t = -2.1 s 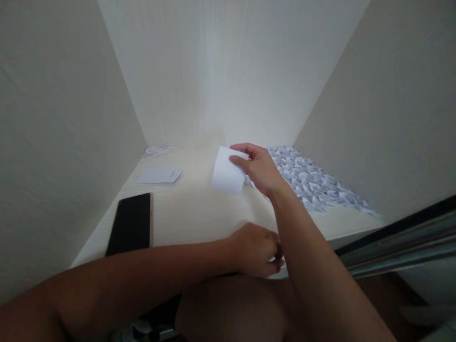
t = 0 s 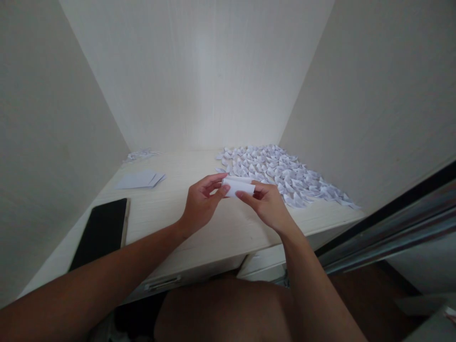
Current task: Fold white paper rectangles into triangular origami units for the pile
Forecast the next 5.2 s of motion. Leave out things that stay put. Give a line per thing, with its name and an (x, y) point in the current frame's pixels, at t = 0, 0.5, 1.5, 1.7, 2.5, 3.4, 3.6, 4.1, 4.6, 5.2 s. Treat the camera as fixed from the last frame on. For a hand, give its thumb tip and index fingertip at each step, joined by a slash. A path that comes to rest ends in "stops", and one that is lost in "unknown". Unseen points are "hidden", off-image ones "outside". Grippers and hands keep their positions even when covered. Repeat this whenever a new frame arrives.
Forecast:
left hand: (232, 186)/(229, 176) (231, 184)/(228, 175) (232, 184)/(228, 179) (232, 185)/(228, 179) (234, 189)/(231, 184) (233, 189)/(227, 182) (232, 188)/(226, 181) (232, 187)/(226, 181) (235, 191)/(230, 183) (240, 200)/(234, 184)
right hand: (237, 192)/(235, 193) (237, 192)/(235, 194) (239, 188)/(242, 182) (239, 188)/(242, 182) (240, 189)/(237, 191) (240, 185)/(240, 188) stops

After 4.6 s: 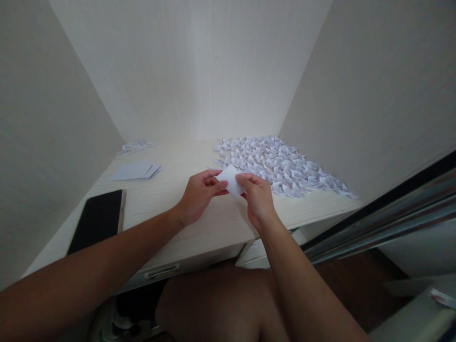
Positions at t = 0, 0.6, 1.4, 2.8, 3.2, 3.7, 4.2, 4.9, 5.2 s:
white paper sheet: (231, 180) (231, 178) (232, 177) (234, 180) (241, 181) (235, 181) (231, 174) stops
left hand: (232, 181)/(227, 173) (237, 189)/(232, 174) (237, 189)/(231, 180) (227, 187)/(231, 181) (229, 183)/(230, 180) (227, 184)/(230, 180) (225, 181)/(230, 177) (226, 180)/(225, 178) (226, 176)/(222, 173)
right hand: (236, 174)/(237, 179) (237, 174)/(237, 177) (239, 173)/(239, 177) (238, 176)/(241, 177) (241, 176)/(238, 175) (242, 176)/(242, 177) (242, 177)/(242, 167) (234, 178)/(234, 182) (231, 177)/(236, 182)

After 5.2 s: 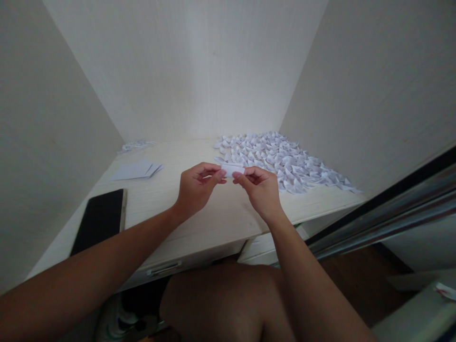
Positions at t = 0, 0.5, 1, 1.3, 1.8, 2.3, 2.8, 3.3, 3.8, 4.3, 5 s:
white paper sheet: (232, 170) (231, 172) (231, 173) (230, 175) (232, 178) (233, 174) (231, 173) (231, 174) (233, 174) (232, 173) (229, 186)
left hand: (227, 172)/(223, 170) (227, 171)/(224, 164) (229, 172)/(224, 166) (229, 173)/(223, 167) (230, 176)/(224, 167) (232, 179)/(225, 166) (231, 179)/(224, 164) (231, 179)/(224, 169) (230, 175)/(227, 172) (228, 173)/(225, 165) (227, 183)/(224, 176)
right hand: (232, 173)/(237, 179) (231, 172)/(245, 169) (229, 174)/(236, 172) (228, 177)/(234, 174) (226, 185)/(230, 180) (225, 179)/(235, 180) (226, 179)/(235, 181) (226, 181)/(232, 180) (229, 179)/(234, 179) (229, 179)/(230, 178) (229, 185)/(230, 176)

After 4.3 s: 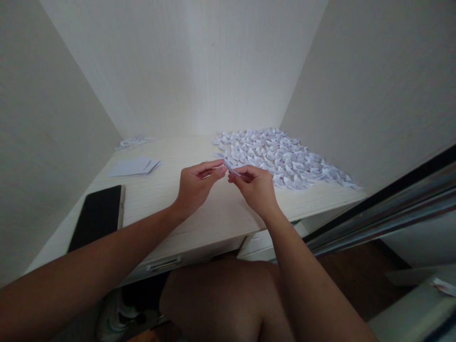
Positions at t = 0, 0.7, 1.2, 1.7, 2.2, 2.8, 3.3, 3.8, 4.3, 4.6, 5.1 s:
white paper sheet: (231, 169) (228, 183) (222, 196) (221, 193) (218, 195) (220, 195) (219, 196) (219, 197) (218, 195) (216, 196) (223, 192)
left hand: (227, 169)/(224, 161) (226, 179)/(223, 173) (223, 189)/(221, 181) (219, 187)/(221, 184) (218, 192)/(225, 196) (218, 194)/(221, 199) stops
right hand: (228, 175)/(229, 174) (229, 181)/(229, 173) (226, 197)/(225, 193) (222, 195)/(223, 189) (223, 196)/(222, 192) (223, 196)/(221, 193) (223, 196)/(220, 193) (223, 196)/(220, 194) (224, 196)/(223, 192) (224, 195)/(223, 191) (224, 195)/(225, 182)

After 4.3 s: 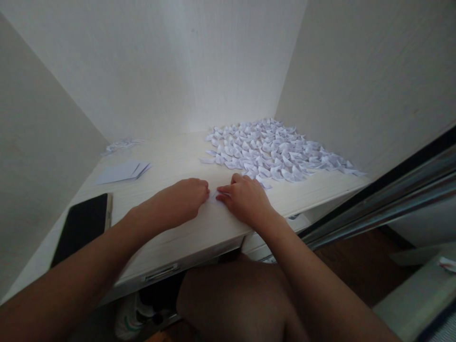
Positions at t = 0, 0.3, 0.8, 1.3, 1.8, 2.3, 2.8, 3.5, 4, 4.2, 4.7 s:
white paper sheet: (212, 195) (211, 196) (218, 190) (222, 192) (220, 198) (218, 196) (218, 198) (220, 198) (222, 205) (225, 207) (223, 204)
right hand: (219, 194)/(218, 190) (219, 194)/(218, 189) (219, 193)/(219, 180) (220, 195)/(226, 180) (226, 188)/(225, 191) (224, 197)/(217, 200) (223, 198)/(218, 202) (222, 197)/(217, 196) (229, 207)/(222, 195) (232, 213)/(227, 197) (226, 214)/(225, 199)

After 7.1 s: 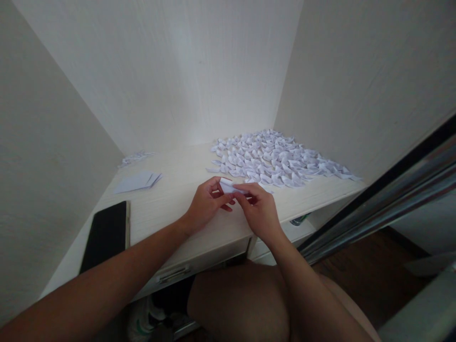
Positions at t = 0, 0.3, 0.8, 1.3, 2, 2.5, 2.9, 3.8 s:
white paper sheet: (229, 187) (229, 189) (232, 190) (238, 191) (232, 192) (235, 194) stops
right hand: (237, 192)/(231, 186) (238, 197)/(229, 186) (241, 194)/(229, 192) (238, 194)/(239, 191) (238, 189)/(241, 193) (239, 195)/(242, 192) (240, 197)/(240, 191) (242, 195)/(243, 199)

